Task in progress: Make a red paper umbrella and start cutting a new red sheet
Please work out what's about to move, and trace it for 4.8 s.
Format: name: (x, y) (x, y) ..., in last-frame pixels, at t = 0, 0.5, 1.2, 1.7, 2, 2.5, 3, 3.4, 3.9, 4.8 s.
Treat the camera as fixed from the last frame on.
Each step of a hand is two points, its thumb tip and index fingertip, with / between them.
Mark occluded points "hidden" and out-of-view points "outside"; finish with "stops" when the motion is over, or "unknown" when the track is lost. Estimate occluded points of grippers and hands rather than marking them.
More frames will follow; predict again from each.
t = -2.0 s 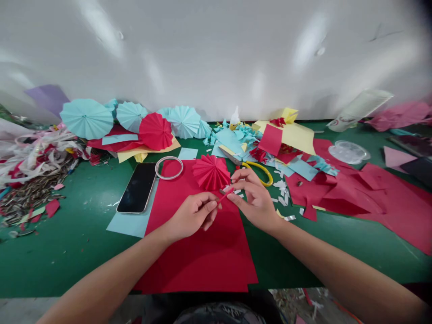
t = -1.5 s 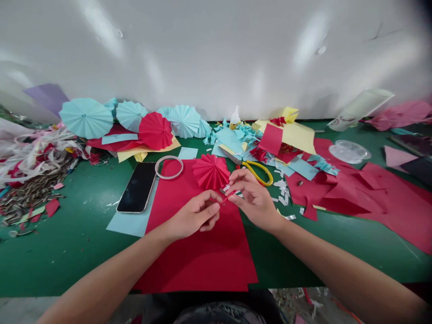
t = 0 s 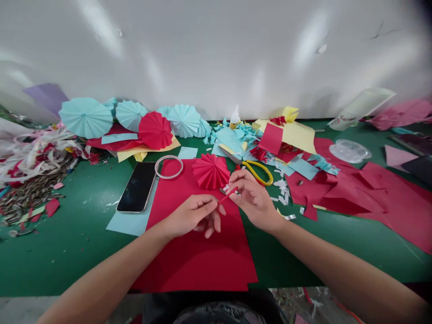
thin rolled red paper stick: (227, 195) (240, 209) (245, 221) (247, 228) (247, 228) (247, 227) (246, 227) (246, 227) (243, 211) (238, 185)
left hand: (219, 200)/(221, 214) (206, 190)/(207, 194) (205, 202)/(209, 203) (206, 206)/(208, 209) (203, 207)/(209, 210) (216, 203)/(216, 199) (213, 199)/(216, 196) (208, 195)/(213, 197) (188, 192)/(196, 197) (197, 173)/(191, 166)
right hand: (232, 191)/(229, 194) (241, 175)/(243, 188) (224, 192)/(220, 191) (223, 197)/(217, 196) (221, 200)/(216, 201) (221, 201)/(219, 204) (224, 194)/(224, 200) (224, 194)/(225, 198) (223, 205)/(225, 208) (232, 179)/(232, 180)

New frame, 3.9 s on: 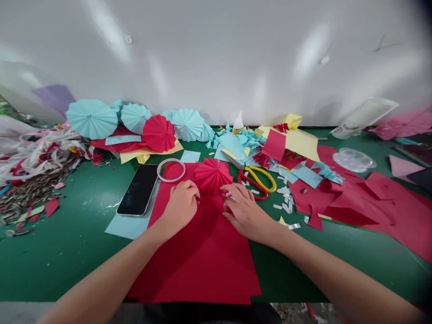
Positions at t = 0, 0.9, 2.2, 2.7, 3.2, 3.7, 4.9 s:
red pleated paper umbrella canopy: (213, 176) (214, 175) (221, 170) (223, 172) (224, 172) (228, 172) (238, 181)
thin rolled red paper stick: (247, 219) (242, 191) (284, 166) (290, 170) (290, 170) (295, 172) (266, 170)
left hand: (190, 196)/(198, 202) (200, 177)/(194, 170) (213, 156)/(211, 158) (214, 158)/(211, 161) (212, 158)/(212, 160) (215, 160)/(214, 163) (234, 172)/(229, 167)
right hand: (226, 211)/(227, 215) (236, 184)/(235, 186) (280, 165)/(272, 167) (279, 169)/(272, 170) (283, 171)/(276, 171) (281, 172)/(276, 172) (232, 206)/(258, 182)

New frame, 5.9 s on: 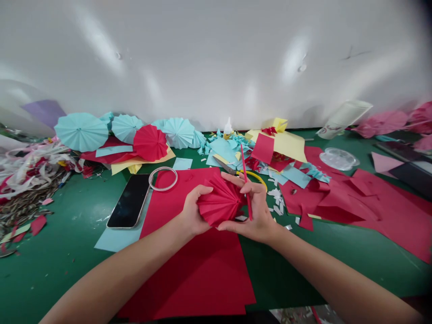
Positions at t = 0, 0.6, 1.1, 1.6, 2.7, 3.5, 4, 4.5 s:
red pleated paper umbrella canopy: (220, 200) (206, 187) (204, 186) (205, 188) (208, 191) (214, 192) (217, 188) hidden
thin rolled red paper stick: (246, 182) (268, 189) (263, 189) (261, 193) (247, 200) (246, 199) (239, 195) (240, 179)
left hand: (214, 188)/(223, 186) (199, 174)/(212, 170) (197, 174)/(207, 169) (199, 176)/(208, 171) (204, 180)/(216, 174) (212, 185)/(221, 179) (216, 186)/(214, 165) unknown
right hand: (217, 228)/(240, 198) (270, 192)/(250, 180) (274, 190)/(250, 191) (268, 194)/(249, 196) (246, 199)/(247, 201) (241, 192)/(242, 197) (241, 184)/(245, 196) (247, 179)/(248, 181)

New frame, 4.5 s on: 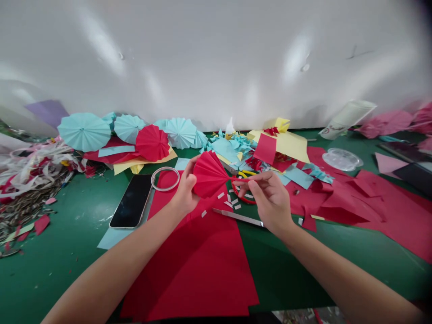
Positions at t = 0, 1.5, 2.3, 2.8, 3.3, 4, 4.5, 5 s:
red pleated paper umbrella canopy: hidden (215, 185) (227, 198) (235, 194) (235, 190) (241, 188) (237, 185) (237, 189)
thin rolled red paper stick: (244, 180) (250, 181) (261, 177) (267, 175) (265, 172) (273, 167) (263, 167) (264, 168)
right hand: (251, 180)/(252, 182) (235, 212)/(254, 164) (227, 225)/(231, 175) (231, 222)/(244, 166) (238, 226)/(246, 163) (243, 222)/(245, 168) (245, 218)/(240, 169) (270, 166)/(274, 163)

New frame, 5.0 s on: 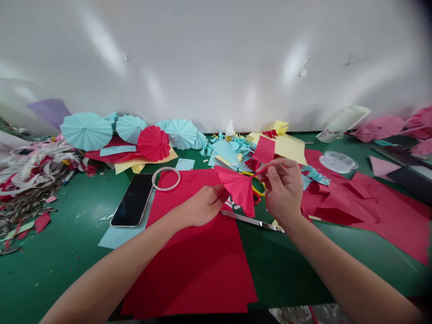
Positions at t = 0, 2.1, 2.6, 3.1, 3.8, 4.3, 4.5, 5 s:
red pleated paper umbrella canopy: (237, 189) hidden (225, 210) (228, 218) (226, 219) (224, 204) (230, 195) (227, 189)
thin rolled red paper stick: (263, 168) hidden (266, 230) (269, 242) (265, 250) (263, 214) (259, 185) (246, 178)
right hand: (269, 167)/(272, 164) (301, 194)/(251, 156) (251, 194)/(232, 194) (253, 203)/(232, 199) (261, 210)/(240, 204) unknown

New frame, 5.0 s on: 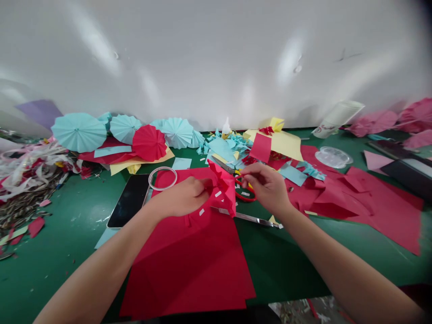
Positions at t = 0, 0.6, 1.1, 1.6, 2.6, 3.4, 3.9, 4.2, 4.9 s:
red pleated paper umbrella canopy: (223, 187) (222, 187) (227, 188) (229, 187) (228, 192) (230, 197) (232, 196) (237, 190) (238, 187)
thin rolled red paper stick: (242, 176) (241, 181) (244, 184) (246, 183) (246, 188) (259, 187) (260, 184) (266, 177) (266, 171)
left hand: (211, 192)/(209, 199) (202, 196)/(208, 198) (207, 195)/(212, 201) (208, 194)/(211, 199) (211, 199)/(215, 201) (222, 204)/(231, 206) (222, 204)/(229, 205) (221, 197)/(222, 201) (224, 190)/(219, 204)
right hand: (245, 175)/(241, 174) (247, 176)/(245, 181) (248, 175)/(253, 191) (247, 179)/(245, 185) (230, 224)/(233, 174) (237, 244)/(264, 167) (234, 230)/(260, 164) (235, 222)/(257, 161) (237, 215)/(254, 158)

